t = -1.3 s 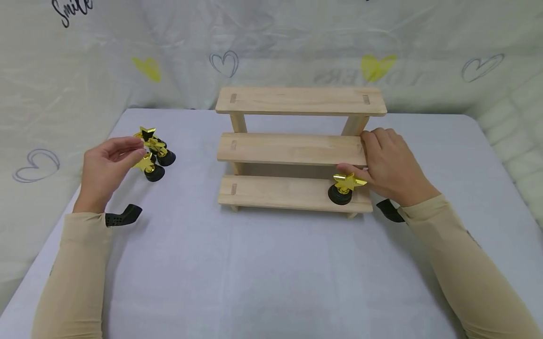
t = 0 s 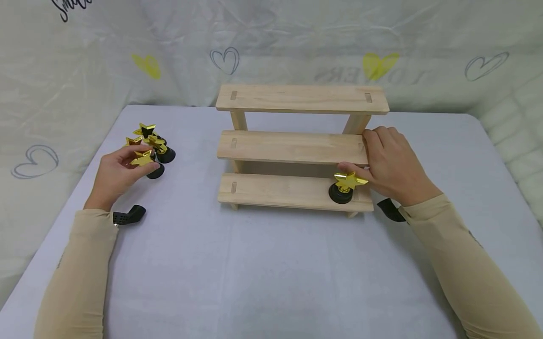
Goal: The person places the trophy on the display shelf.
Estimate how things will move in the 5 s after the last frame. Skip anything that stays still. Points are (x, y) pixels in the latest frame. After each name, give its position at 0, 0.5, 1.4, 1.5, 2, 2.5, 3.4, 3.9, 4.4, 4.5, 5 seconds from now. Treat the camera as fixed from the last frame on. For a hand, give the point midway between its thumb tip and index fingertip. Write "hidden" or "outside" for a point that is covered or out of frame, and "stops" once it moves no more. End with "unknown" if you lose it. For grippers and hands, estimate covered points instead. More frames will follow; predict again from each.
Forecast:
gold star trophy with black base: (148, 164) (149, 163) (151, 165) (150, 165) (154, 165) (156, 164) (167, 160) (172, 160) (175, 159) (176, 160) (180, 161)
left hand: (160, 157) (159, 162) (159, 168) (159, 168) (159, 168) (161, 167) (174, 166) (181, 166) (183, 165) (184, 165) (188, 168)

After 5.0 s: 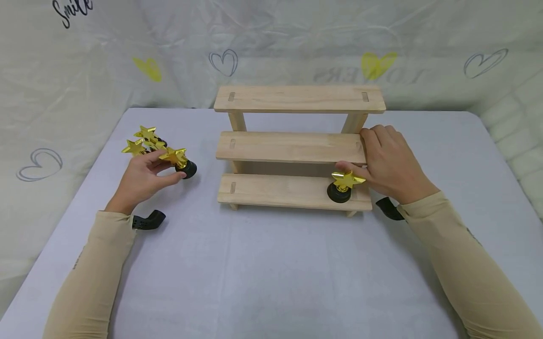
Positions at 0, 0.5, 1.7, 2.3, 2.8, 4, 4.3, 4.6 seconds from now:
gold star trophy with black base: (180, 162) (185, 163) (216, 168) (232, 178) (244, 184) stops
left hand: (188, 168) (194, 168) (224, 175) (241, 185) (252, 191) stops

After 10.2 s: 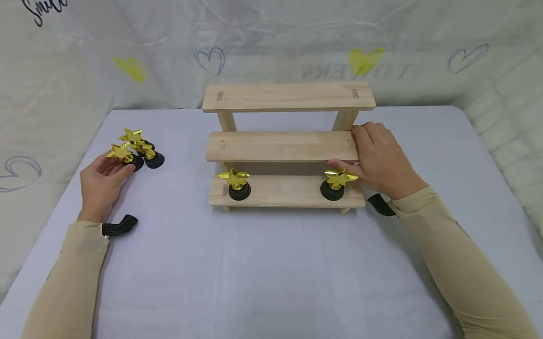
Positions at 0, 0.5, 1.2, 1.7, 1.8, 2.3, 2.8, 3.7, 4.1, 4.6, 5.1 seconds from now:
gold star trophy with black base: (127, 156) (127, 156) (125, 158) (114, 155) (114, 152) (119, 141) (131, 138) (162, 123) (174, 116) (197, 116) (228, 118)
left hand: (131, 157) (133, 158) (133, 158) (123, 156) (122, 154) (128, 144) (142, 139) (172, 129) (183, 122) (204, 120) (233, 124)

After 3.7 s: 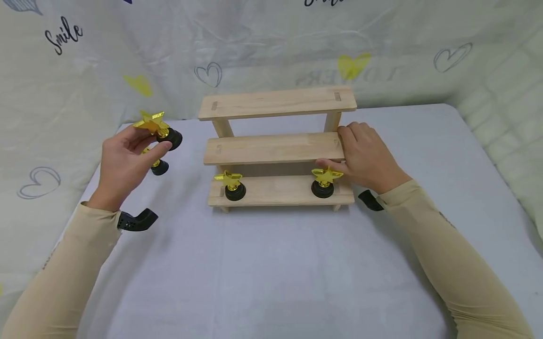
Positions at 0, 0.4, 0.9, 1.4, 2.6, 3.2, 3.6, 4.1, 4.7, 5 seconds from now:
gold star trophy with black base: (161, 131) (170, 125) (190, 123) (215, 124) (285, 116) (311, 125) (324, 130) (326, 132) (325, 134) hidden
left hand: (172, 137) (180, 130) (199, 128) (224, 129) (295, 120) (322, 126) (333, 132) stops

